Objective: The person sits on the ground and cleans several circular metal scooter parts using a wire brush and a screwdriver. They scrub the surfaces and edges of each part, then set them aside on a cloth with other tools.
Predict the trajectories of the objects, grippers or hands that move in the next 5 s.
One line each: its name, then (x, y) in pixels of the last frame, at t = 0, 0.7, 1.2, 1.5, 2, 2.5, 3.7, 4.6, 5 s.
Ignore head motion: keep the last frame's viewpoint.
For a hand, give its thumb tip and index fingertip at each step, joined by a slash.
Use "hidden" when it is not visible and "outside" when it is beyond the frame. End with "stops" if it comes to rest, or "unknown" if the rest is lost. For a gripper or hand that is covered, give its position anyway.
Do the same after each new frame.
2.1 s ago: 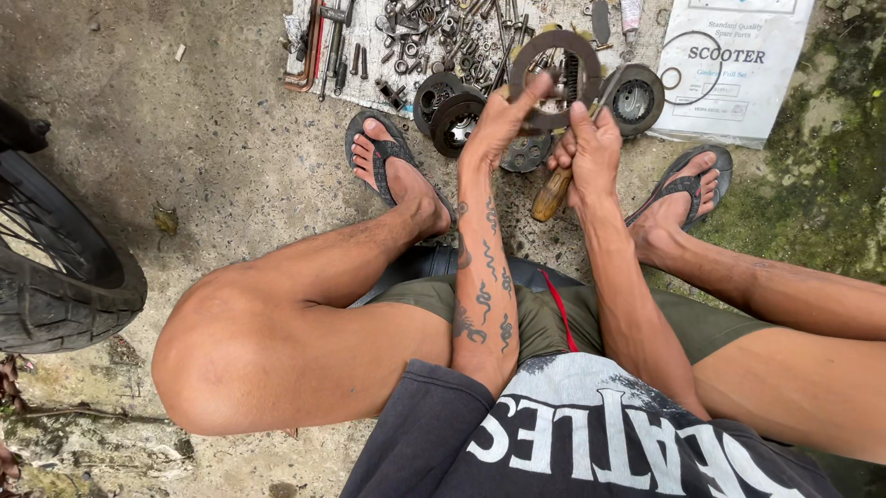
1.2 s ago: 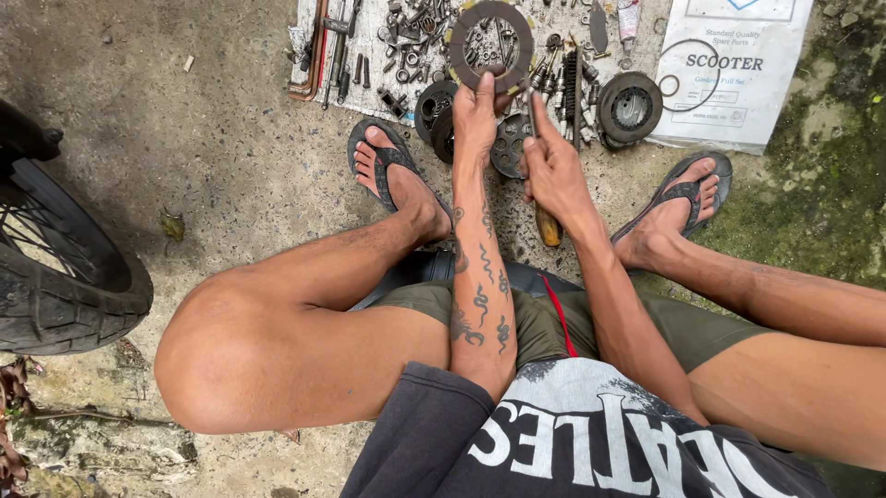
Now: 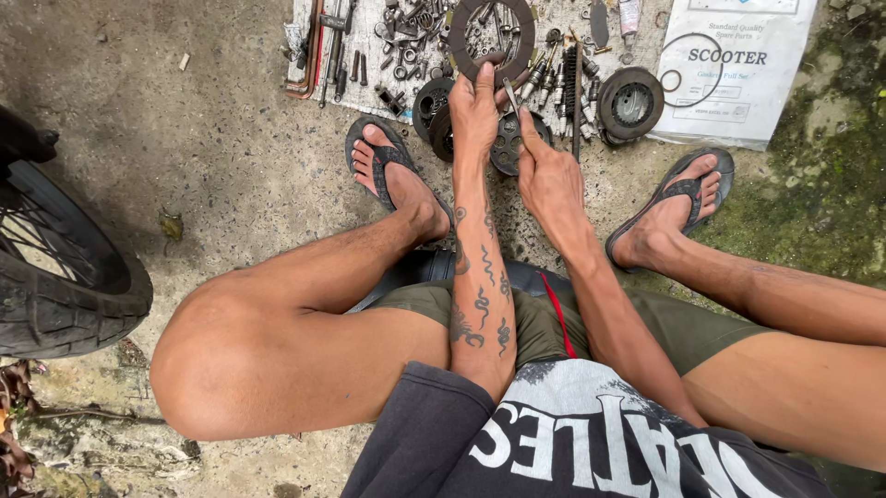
ring-shaped clutch friction plate: (493, 36) (507, 41) (558, 59) (518, 46) (483, 50) (492, 48) (483, 41) (557, 74) (505, 44)
wooden-handled screwdriver: (536, 163) (557, 150) (575, 136) (549, 157) (530, 172) (532, 172) (522, 170) (574, 142) (539, 154)
left hand: (490, 66)/(502, 59) (496, 70)/(507, 61) (544, 94)/(543, 74) (508, 70)/(525, 78) (478, 72)/(471, 103) (483, 76)/(494, 71) (468, 68)/(482, 66) (522, 82)/(534, 90) (497, 76)/(509, 76)
right hand: (526, 150)/(522, 111) (542, 124)/(554, 82) (564, 102)/(571, 114) (559, 121)/(572, 89) (524, 154)/(514, 120) (524, 158)/(515, 119) (508, 148)/(507, 112) (571, 106)/(576, 117) (538, 131)/(554, 89)

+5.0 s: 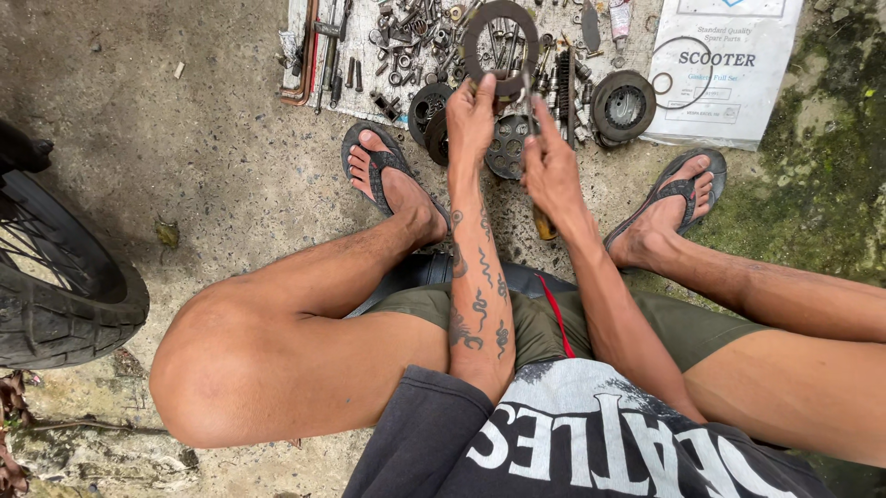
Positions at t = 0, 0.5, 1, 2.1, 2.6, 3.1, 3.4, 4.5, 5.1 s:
ring-shaped clutch friction plate: (501, 48) (490, 49) (499, 55) (540, 82) (503, 57) (502, 60) (498, 58) (552, 80) (498, 57)
wooden-handled screwdriver: (537, 156) (526, 169) (531, 170) (564, 147) (536, 160) (526, 173) (525, 177) (572, 146) (521, 172)
left hand: (494, 80)/(506, 80) (477, 77)/(486, 95) (488, 83)/(496, 87) (509, 85)/(523, 99) (496, 87)/(500, 77) (492, 88)/(496, 78) (486, 82)/(492, 75) (537, 102)/(537, 76) (485, 83)/(484, 76)
right hand: (535, 134)/(551, 93) (519, 152)/(512, 114) (524, 155)/(513, 118) (559, 116)/(555, 126) (539, 134)/(547, 102) (518, 155)/(515, 119) (519, 158)/(515, 119) (568, 110)/(568, 122) (510, 156)/(520, 111)

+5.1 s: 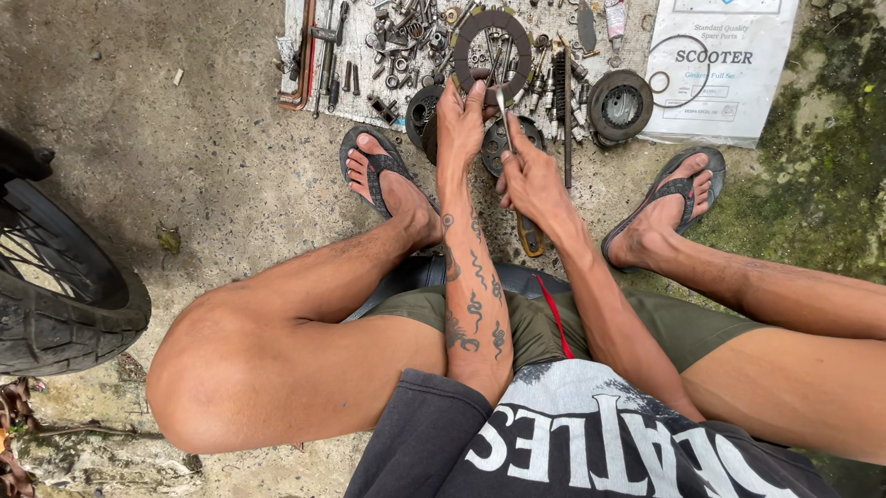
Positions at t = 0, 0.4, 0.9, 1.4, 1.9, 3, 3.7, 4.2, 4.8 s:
ring-shaped clutch friction plate: (493, 58) (488, 60) (506, 69) (532, 83) (549, 78) (505, 65) (528, 100) (550, 87) (545, 92)
wooden-handled screwdriver: (518, 173) (520, 181) (527, 185) (566, 150) (569, 146) (525, 183) (577, 148) (581, 138) (575, 144)
left hand: (481, 85)/(480, 78) (477, 83)/(478, 77) (493, 91)/(497, 82) (506, 94)/(511, 81) (533, 101)/(535, 84) (487, 84)/(489, 70) (487, 77)/(501, 74) (517, 91)/(509, 74) (511, 84)/(505, 69)
right hand: (506, 157)/(515, 112) (511, 164)/(507, 124) (521, 161)/(517, 127) (562, 114)/(586, 94) (565, 110)/(563, 120) (518, 160)/(514, 120) (568, 113)/(558, 118) (575, 103)/(571, 111) (567, 108)/(566, 119)

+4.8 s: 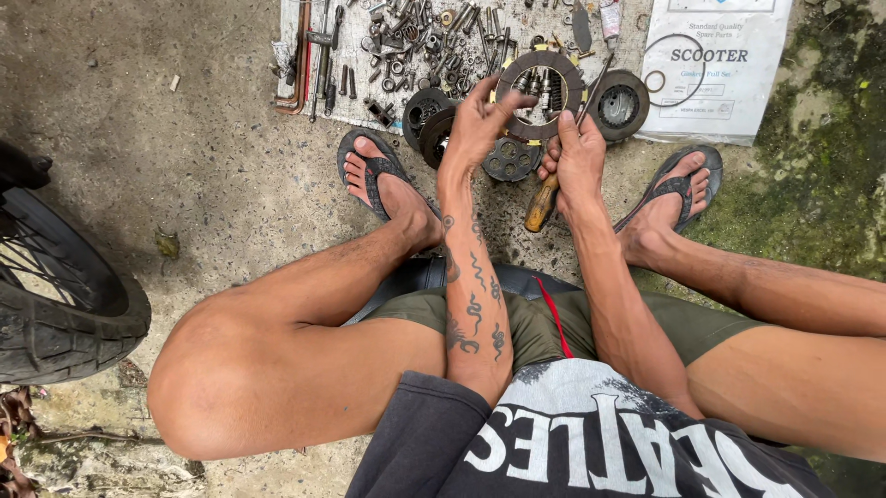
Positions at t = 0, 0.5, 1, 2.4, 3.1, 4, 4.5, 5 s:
ring-shaped clutch friction plate: (540, 95) (543, 95) (483, 108) (498, 95) (484, 94) (489, 87) (474, 98) (491, 104)
wooden-handled screwdriver: (570, 147) (570, 149) (530, 166) (610, 172) (602, 184) stops
black wire brush: (558, 95) (558, 95) (558, 95) (558, 95) (553, 80) (423, 166) (465, 159) (520, 152)
left hand: (505, 88)/(500, 73) (542, 132)/(496, 68) (451, 80)/(488, 62) (400, 95)/(470, 36) (435, 69)/(479, 32) (444, 67)/(485, 49) (427, 75)/(457, 47) (445, 72)/(483, 51)
right hand: (562, 111)/(561, 122) (566, 110)/(564, 123) (493, 157)/(489, 131) (603, 167)/(628, 151) (581, 126)/(603, 101) (509, 142)/(527, 99) (504, 136)/(524, 95) (532, 133)/(563, 94)

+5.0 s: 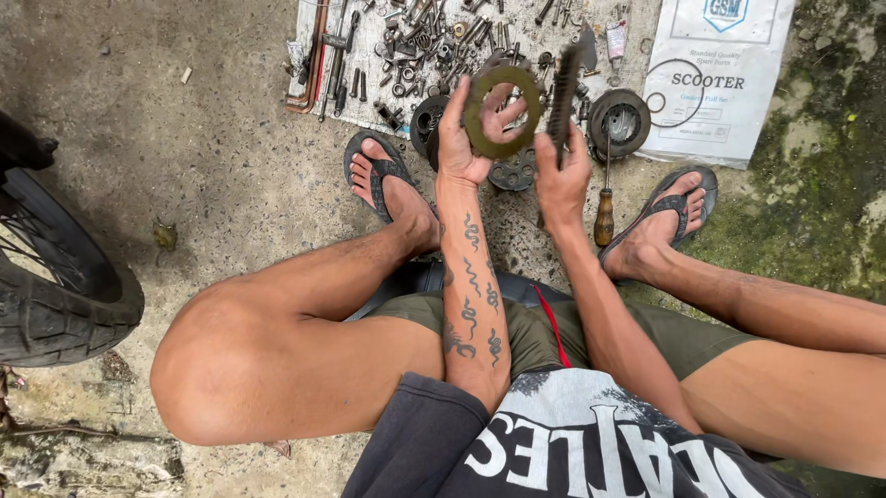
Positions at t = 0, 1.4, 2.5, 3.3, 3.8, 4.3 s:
ring-shaped clutch friction plate: (501, 111) (494, 107) (524, 114) (550, 100) (557, 89) (548, 91)
black wire brush: (559, 125) (497, 146) (584, 130) (604, 128) stops
left hand: (458, 77)/(495, 60) (438, 82)/(492, 66) (502, 88)/(513, 76) (515, 103)/(516, 85) (514, 108)/(520, 97) (522, 110)/(526, 103)
right hand: (539, 140)/(570, 107) (499, 156)/(510, 118) (550, 132)/(564, 145) (572, 121)/(580, 134) (577, 123)/(579, 128) (571, 122)/(576, 126)

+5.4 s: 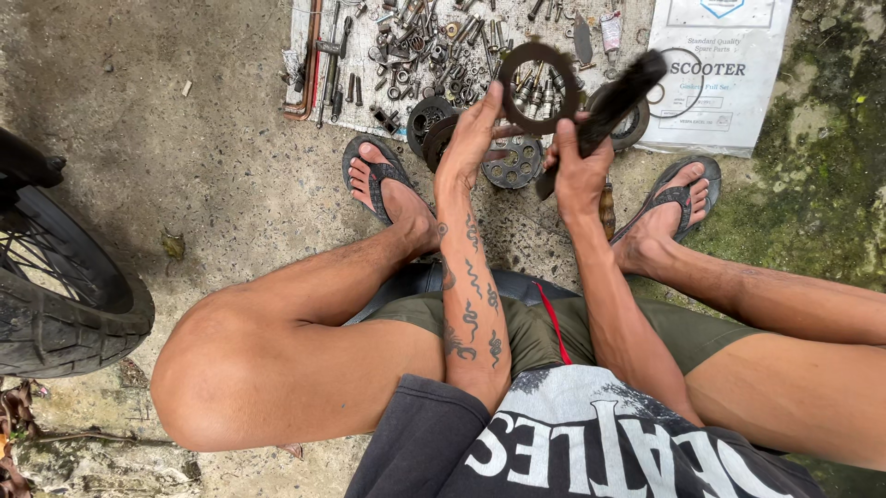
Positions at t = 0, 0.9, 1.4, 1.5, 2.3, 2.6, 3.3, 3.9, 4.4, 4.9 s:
ring-shaped clutch friction plate: (539, 89) (523, 99) (533, 103) (535, 103) (537, 106) (534, 108) (534, 108) (532, 107) stops
left hand: (504, 88)/(522, 106) (478, 78)/(480, 79) (489, 89)/(494, 85) (490, 93)/(494, 81) (491, 96)/(503, 77) (493, 95)/(500, 81) (493, 95)/(498, 82) (491, 92)/(499, 82) (485, 86)/(492, 75) (485, 87)/(491, 73)
right hand: (564, 124)/(577, 120) (561, 120)/(566, 118) (576, 113)/(583, 117) (579, 113)/(585, 117) (582, 113)/(589, 118) (579, 114)/(586, 119) (579, 115)/(584, 119) (576, 115)/(582, 120) (569, 117)/(574, 122) (567, 118)/(573, 123)

